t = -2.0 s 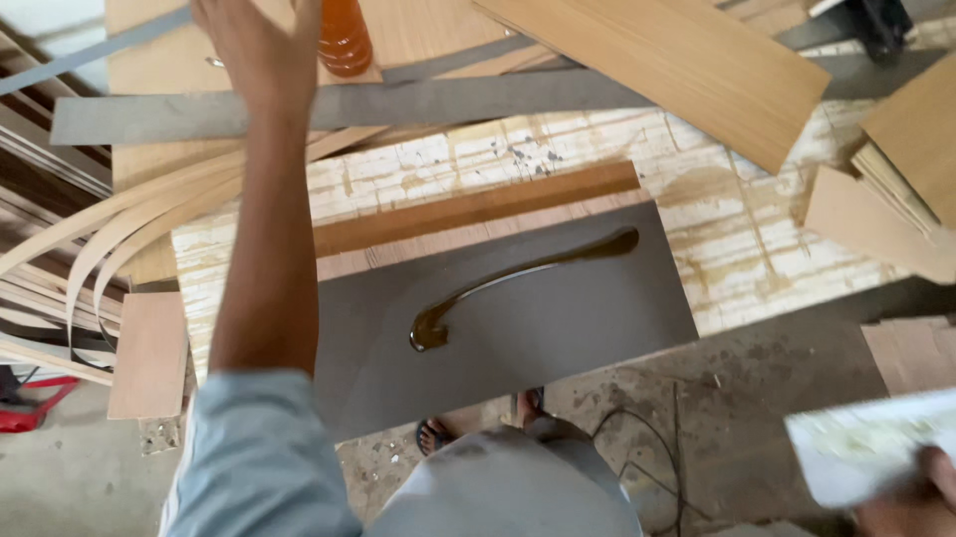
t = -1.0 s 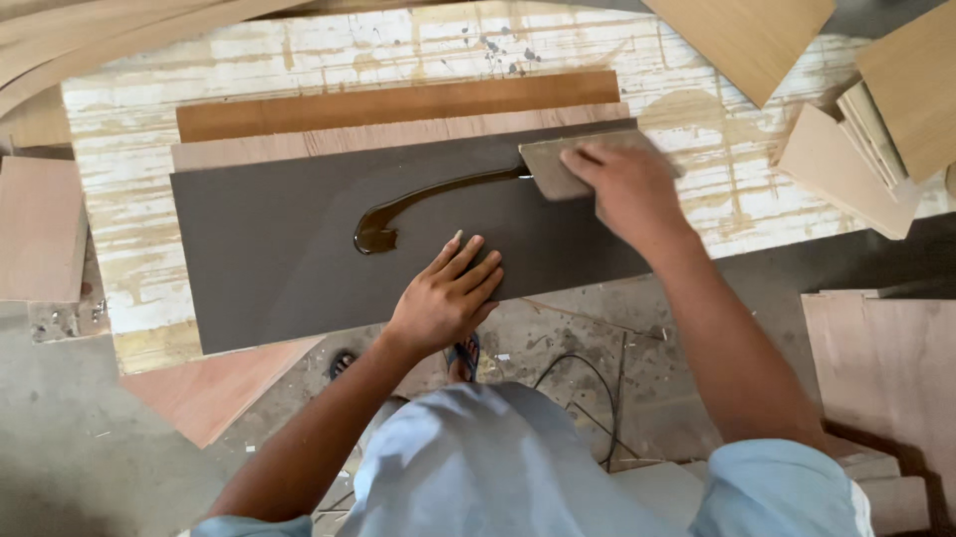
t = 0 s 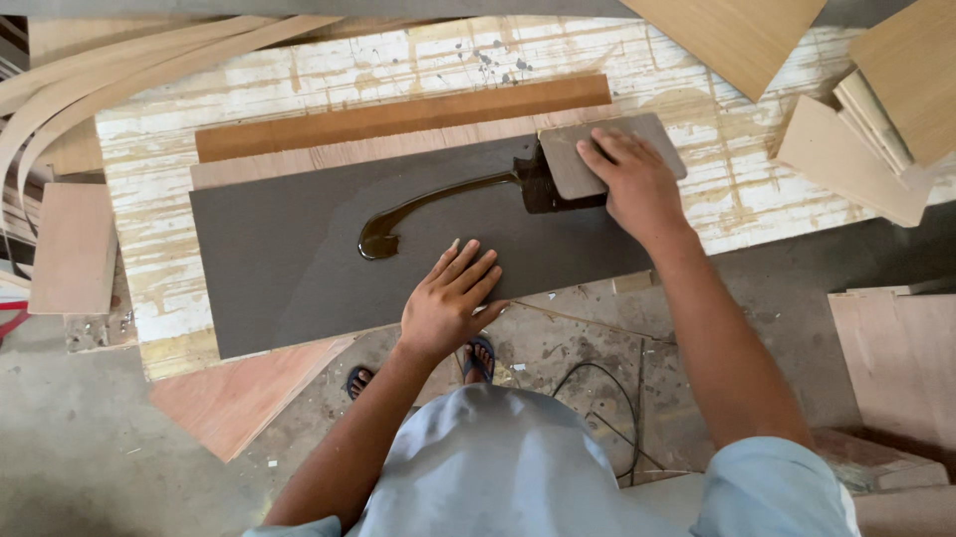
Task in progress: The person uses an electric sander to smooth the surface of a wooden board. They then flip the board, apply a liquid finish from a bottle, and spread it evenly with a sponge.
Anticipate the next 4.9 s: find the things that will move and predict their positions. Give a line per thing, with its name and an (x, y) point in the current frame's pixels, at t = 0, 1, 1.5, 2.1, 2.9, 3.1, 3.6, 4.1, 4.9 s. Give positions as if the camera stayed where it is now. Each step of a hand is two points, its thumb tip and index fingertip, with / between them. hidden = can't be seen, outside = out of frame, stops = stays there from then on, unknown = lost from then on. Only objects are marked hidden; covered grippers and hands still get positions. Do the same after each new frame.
flat grey glue spreader: (609, 155) (627, 300) (544, 172) (560, 315) (499, 175) (492, 202) (447, 271) (437, 193) (383, 260)
left hand: (509, 307)/(504, 279) (508, 307)/(502, 282) (508, 308)/(503, 281) (509, 311)/(488, 280) (364, 340)/(354, 319) (365, 338)/(353, 318) (363, 338)/(352, 318) (362, 340)/(352, 318) (346, 350)/(324, 312)
right hand: (618, 191)/(581, 157) (675, 323)/(623, 294) (553, 204)/(518, 174) (617, 360)/(586, 333) (511, 205)/(472, 178) (524, 228)/(476, 205) (489, 309)/(443, 270) (455, 222)/(410, 194) (419, 294)/(372, 253)

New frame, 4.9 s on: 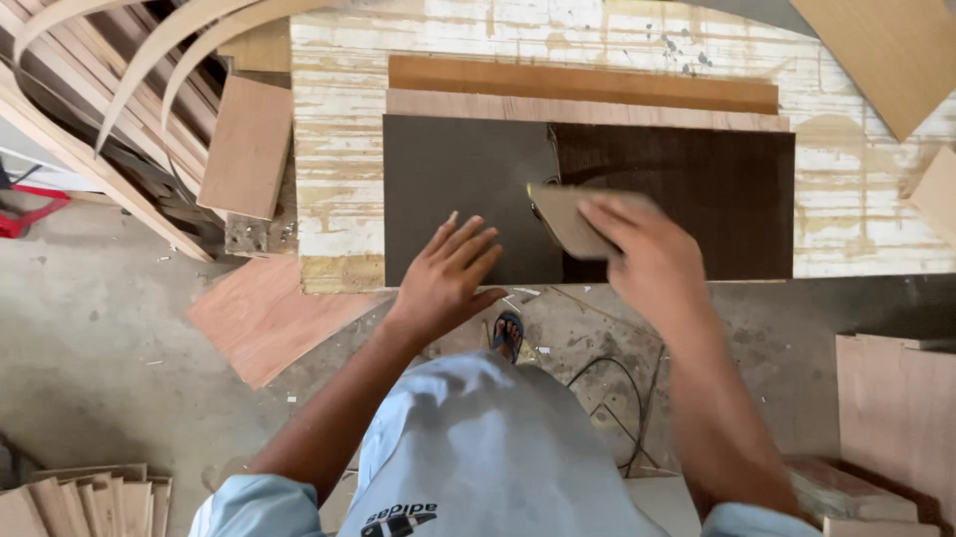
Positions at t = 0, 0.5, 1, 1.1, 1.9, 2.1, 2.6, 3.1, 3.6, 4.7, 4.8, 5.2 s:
flat grey glue spreader: (590, 221) (586, 157) (576, 316) (591, 274) (525, 174) (647, 178) (822, 177) (767, 176) (563, 205) (872, 274) (879, 241) (542, 190)
left hand: (508, 299)/(502, 259) (485, 293)/(480, 256) (483, 292)/(481, 258) (482, 294)/(480, 257) (447, 248)/(454, 230) (440, 219)/(442, 214) (394, 180)/(375, 200) (412, 177)/(380, 200) (414, 176)/(384, 201) (407, 176)/(378, 199) (396, 186)/(375, 204) (397, 248)/(385, 234)
right hand: (617, 260)/(584, 212) (592, 185)/(558, 145) (615, 348)/(572, 326) (626, 314)/(587, 286) (537, 200)/(516, 200) (674, 202)/(630, 203) (882, 195)/(808, 208) (802, 209)/(776, 189) (603, 232)/(592, 219) (939, 288)/(859, 276) (896, 259)/(875, 239) (584, 224)/(553, 205)

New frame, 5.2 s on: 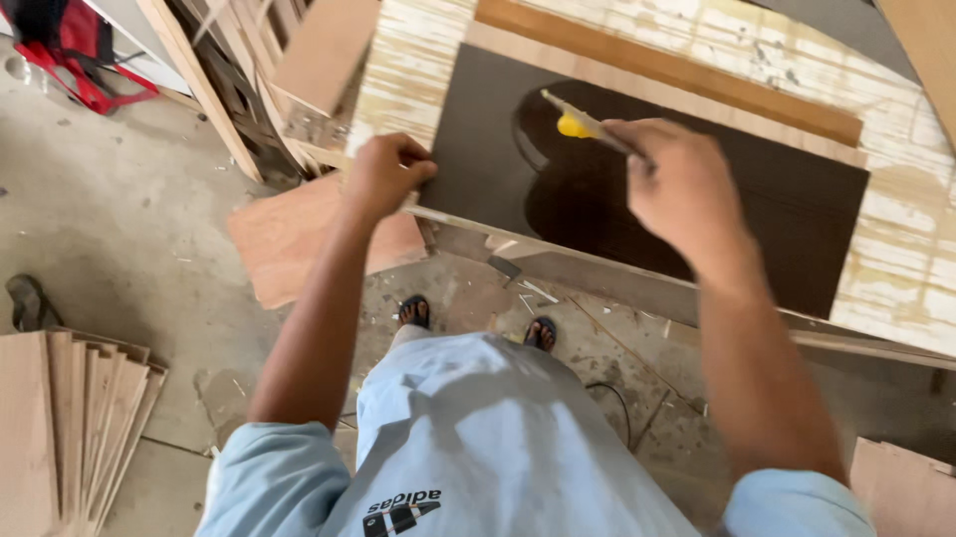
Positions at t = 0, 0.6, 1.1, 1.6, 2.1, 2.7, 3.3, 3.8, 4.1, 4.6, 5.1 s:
flat grey glue spreader: (595, 128) (539, 109) (544, 117) (522, 174) (553, 119) (475, 1) (463, 106) (465, 233) (610, 144) (560, 126) (481, 76)
left hand: (436, 178)/(428, 163) (444, 167)/(429, 169) (435, 166)/(422, 169) (435, 172)/(423, 176) (429, 171)/(412, 182) (426, 193)/(414, 202) (427, 194)/(423, 199) (423, 167)/(431, 166) (419, 172)/(419, 179) (412, 175)/(410, 187) (408, 195)/(411, 200)
right hand: (628, 173)/(602, 148) (544, 148)/(524, 103) (572, 155)/(543, 120) (548, 208)/(532, 176) (570, 155)/(571, 161) outside (495, 140)/(468, 118) (474, 271)/(488, 276) (634, 199)/(630, 179) (554, 127)/(562, 143) (482, 76)/(484, 41)

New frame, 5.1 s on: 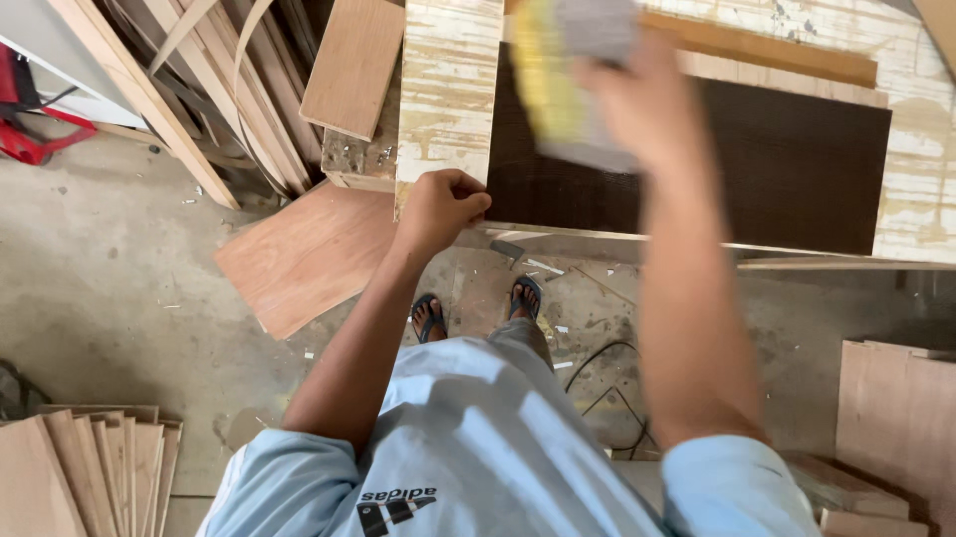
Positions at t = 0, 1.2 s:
flat grey glue spreader: (575, 78) (455, 239)
left hand: (484, 209)/(488, 213) (349, 122)/(353, 130)
right hand: (582, 78)/(572, 39) (488, 269)/(485, 262)

